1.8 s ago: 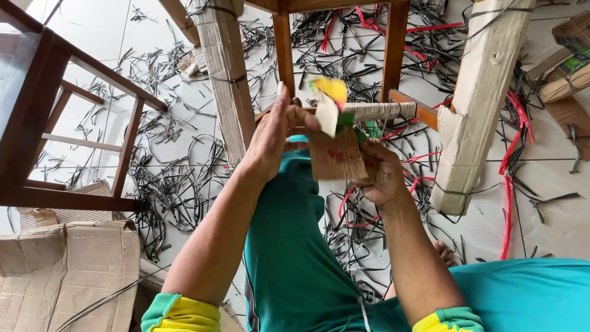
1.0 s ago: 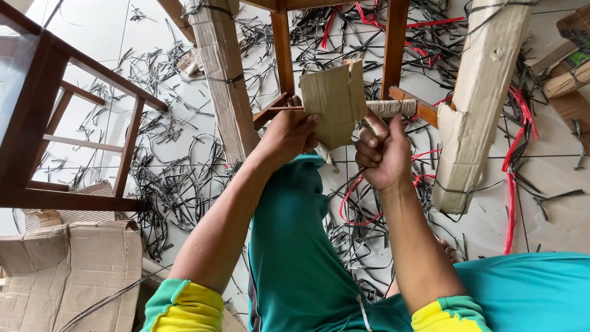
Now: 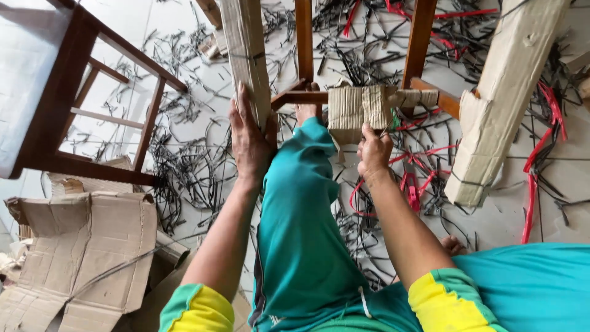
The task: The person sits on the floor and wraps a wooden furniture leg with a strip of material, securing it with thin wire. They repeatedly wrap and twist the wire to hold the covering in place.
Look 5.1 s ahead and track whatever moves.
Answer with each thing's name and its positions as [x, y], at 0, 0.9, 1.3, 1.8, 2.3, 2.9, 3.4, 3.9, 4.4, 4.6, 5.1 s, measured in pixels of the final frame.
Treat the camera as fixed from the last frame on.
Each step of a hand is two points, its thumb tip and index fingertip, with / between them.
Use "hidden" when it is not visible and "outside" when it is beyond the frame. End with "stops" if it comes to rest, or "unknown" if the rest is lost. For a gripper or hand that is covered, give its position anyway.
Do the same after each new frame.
small corrugated cardboard piece: [358, 113] [332, 110] [328, 103] [322, 104] [328, 105] [327, 89] [314, 96] [316, 94] [314, 91] [314, 94] [321, 94]
left hand: [272, 117]/[242, 89] [275, 133]/[247, 78] [275, 125]/[244, 74] [311, 122]/[309, 75] [316, 101]/[312, 103] [309, 93]/[304, 96] [313, 108]/[294, 112] [302, 78]/[300, 103] [301, 76]/[294, 94] [312, 81]/[311, 96] [321, 107]/[321, 90]
right hand: [367, 124]/[370, 129] [337, 120]/[341, 128] [331, 113]/[335, 122] [317, 114]/[321, 114] [375, 79]/[371, 73] [335, 94]/[342, 79] [338, 90]/[339, 69] [338, 86]/[335, 77] [329, 104]/[327, 83] [332, 112]/[327, 89] [333, 107]/[331, 90]

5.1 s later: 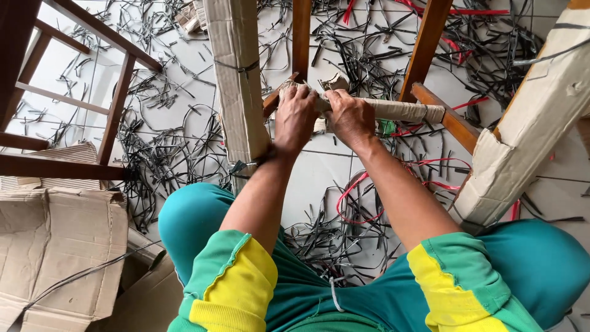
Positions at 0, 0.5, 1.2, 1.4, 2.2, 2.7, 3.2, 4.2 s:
small corrugated cardboard piece: [314, 100] [317, 106] [315, 106] [314, 106] [326, 107] [317, 105] stops
thin black tying strip: hidden hidden hidden hidden hidden [362, 111] [365, 112] [349, 104]
left hand: [314, 114]/[314, 94] [302, 92]/[302, 94] [303, 81]/[297, 75] [288, 94]/[295, 84] [316, 98]/[317, 97] [320, 90]/[314, 98] [316, 98]/[319, 97] [332, 98]/[323, 103]
right hand: [327, 116]/[327, 98] [329, 111]/[329, 98] [332, 111]/[331, 97] [328, 109]/[330, 94] [371, 110]/[367, 100] [325, 112]/[328, 121] [330, 119]/[331, 121] [330, 115]/[326, 117]

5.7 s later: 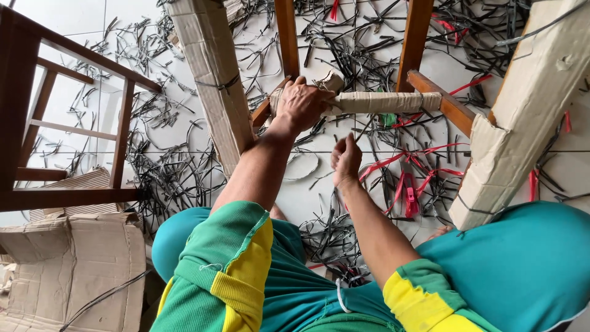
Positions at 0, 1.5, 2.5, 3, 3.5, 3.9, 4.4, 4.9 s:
small corrugated cardboard piece: [304, 102] [299, 106] [293, 108] stops
thin black tying strip: [360, 132] [330, 117] [327, 99] [327, 99] [321, 97] [325, 99] [328, 105] [324, 104]
right hand: [351, 133]/[335, 145] [331, 130]/[324, 126] [331, 99]/[332, 104] [325, 89]/[326, 94] [313, 87]/[317, 89] [318, 66]/[316, 69] [324, 118]/[329, 105] [317, 107]/[322, 109]

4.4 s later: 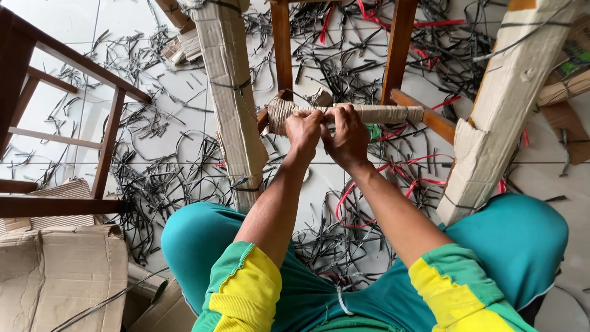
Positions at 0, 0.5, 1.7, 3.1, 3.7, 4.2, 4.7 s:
left hand: [320, 116]/[321, 117] [318, 115]/[318, 117] [327, 106]/[326, 109] [317, 140]/[313, 105] [330, 113]/[331, 110] [326, 110]/[330, 110] [326, 109]/[330, 111]
right hand: [323, 125]/[328, 113] [317, 115]/[321, 117] [334, 115]/[333, 119] [331, 113]/[328, 114] [330, 112]/[328, 118] [330, 117]/[333, 122] [339, 118]/[342, 119]

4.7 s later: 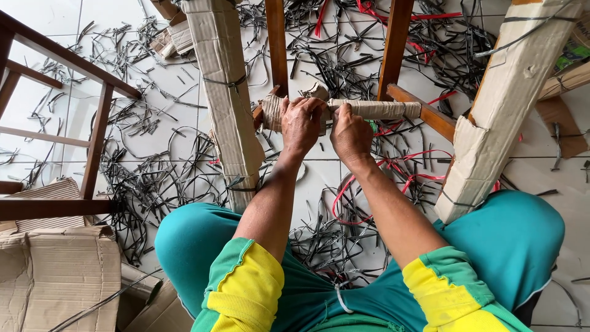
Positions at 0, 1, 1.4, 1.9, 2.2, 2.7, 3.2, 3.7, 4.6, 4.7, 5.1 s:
thin black tying strip: [331, 109] [330, 108] [330, 108] [329, 109] [330, 108] [330, 107] [332, 104] [331, 106] [326, 117] [325, 118] [313, 130]
left hand: [322, 106]/[325, 109] [322, 100]/[322, 103] [323, 104]/[324, 103] [320, 109]/[329, 103] [328, 111]/[330, 104] [328, 109]/[330, 105] [331, 108]/[330, 103] [325, 93]/[320, 100] [300, 83]/[301, 89] [297, 81]/[298, 87] [303, 86]/[306, 92]
right hand: [334, 115]/[338, 116] [339, 114]/[336, 122] [341, 114]/[338, 116] [335, 120]/[329, 114] [335, 116]/[331, 112] [332, 114]/[330, 110] [332, 106]/[333, 105] [344, 101]/[340, 105] [325, 128]/[319, 125] [322, 130]/[315, 125] [314, 143]/[310, 142]

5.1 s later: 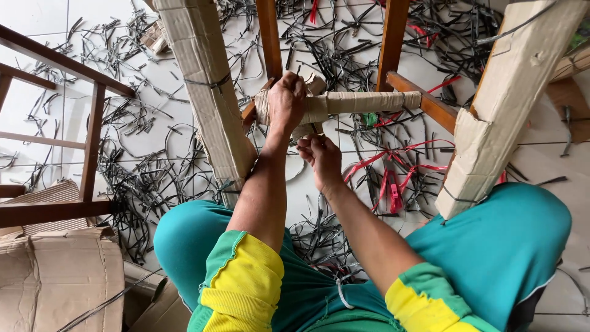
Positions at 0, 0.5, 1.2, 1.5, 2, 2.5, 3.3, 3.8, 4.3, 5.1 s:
thin black tying strip: [312, 124] [318, 95] [320, 89] [320, 99] [317, 102] [315, 103] [311, 103] [318, 106] [324, 109] [319, 103]
left hand: [299, 79]/[302, 85] [323, 96]/[326, 92] [322, 100]/[317, 106] [317, 96]/[316, 107] [317, 97]/[317, 95] [303, 93]/[302, 86] [299, 105]/[287, 86] [313, 110]/[314, 115] [302, 105]/[304, 107] [311, 94]/[314, 100]
right hand: [313, 138]/[309, 137] [320, 95]/[319, 98] [318, 80]/[320, 90] [322, 98]/[321, 98] [315, 110]/[318, 103] [318, 107]/[319, 103] [312, 109]/[311, 110] [321, 106]/[319, 112] [326, 129]/[322, 135] [317, 116]/[316, 125]

